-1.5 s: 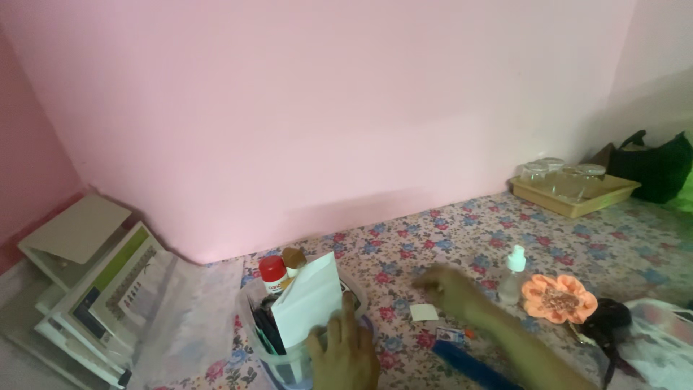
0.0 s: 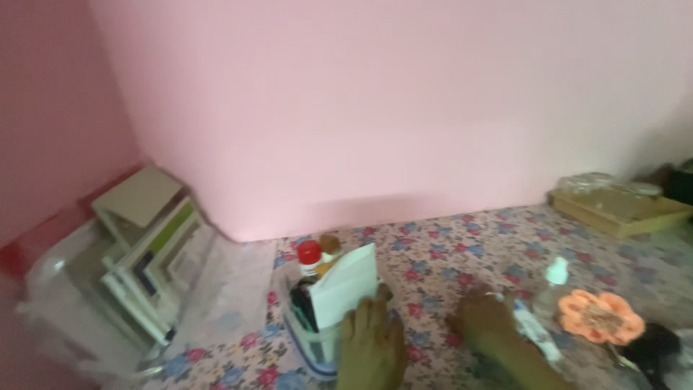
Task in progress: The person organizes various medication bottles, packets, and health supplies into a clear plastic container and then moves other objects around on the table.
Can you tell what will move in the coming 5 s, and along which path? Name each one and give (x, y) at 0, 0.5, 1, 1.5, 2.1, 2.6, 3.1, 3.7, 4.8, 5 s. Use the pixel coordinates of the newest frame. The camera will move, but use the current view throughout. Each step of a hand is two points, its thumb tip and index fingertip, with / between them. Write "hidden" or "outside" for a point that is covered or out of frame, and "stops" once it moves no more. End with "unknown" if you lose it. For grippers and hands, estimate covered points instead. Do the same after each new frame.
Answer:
clear plastic container of medicines: (336, 311) (342, 309) (343, 311) (271, 287) (249, 267) (241, 270) (224, 270) (213, 269) (259, 258) (259, 258)
translucent plastic sleeve: (230, 292) (230, 292) (236, 286) (187, 275) (183, 267) (175, 264) (125, 244) (154, 266) hidden hidden
orange crochet flower: (601, 316) (601, 316) (601, 316) (601, 316) (601, 316) (601, 316) (601, 316) (601, 316) (633, 312) outside
white and blue ointment tube: (536, 330) (545, 331) (545, 331) (545, 331) (545, 331) (545, 331) (545, 331) (545, 331) (545, 331) (563, 333)
left hand: (395, 333)/(391, 318) (252, 315)/(235, 299) (202, 314)/(180, 318) (160, 304)/(143, 301) (229, 321)/(217, 297) (199, 312)/(189, 296) (160, 310)/(148, 254) (219, 318)/(202, 303) (568, 379)/(521, 318) (583, 371)/(532, 315)
right hand: (445, 321)/(456, 301) (372, 370)/(394, 290) (358, 363)/(382, 295) (277, 333)/(310, 281) (243, 310)/(283, 259) (249, 309)/(275, 253) (242, 311)/(267, 255) (259, 310)/(277, 264) (641, 320)/(666, 306) (674, 317)/(686, 307)

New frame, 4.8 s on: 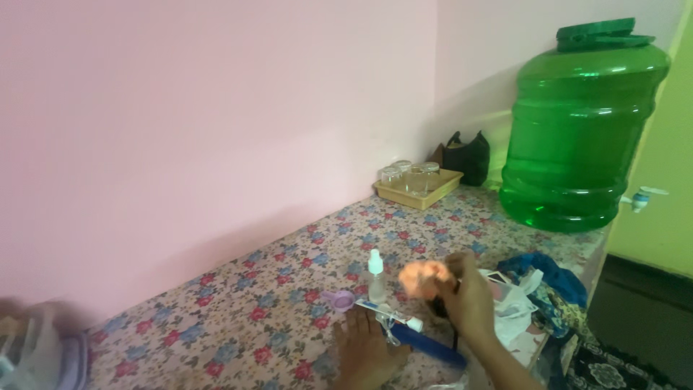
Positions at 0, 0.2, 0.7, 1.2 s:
orange crochet flower: (426, 278) (453, 241) (441, 265) (441, 265)
white and blue ointment tube: (390, 314) (396, 311) (383, 321) (384, 300)
long dark blue case: (427, 344) (427, 344) (398, 340) (395, 311)
left hand: (408, 350)/(367, 308) (415, 337)/(374, 302) (368, 331)/(322, 295) (378, 329)/(352, 299)
right hand: (439, 280)/(451, 263) (456, 270)/(461, 260) (417, 343)/(409, 323) (404, 349)/(395, 326)

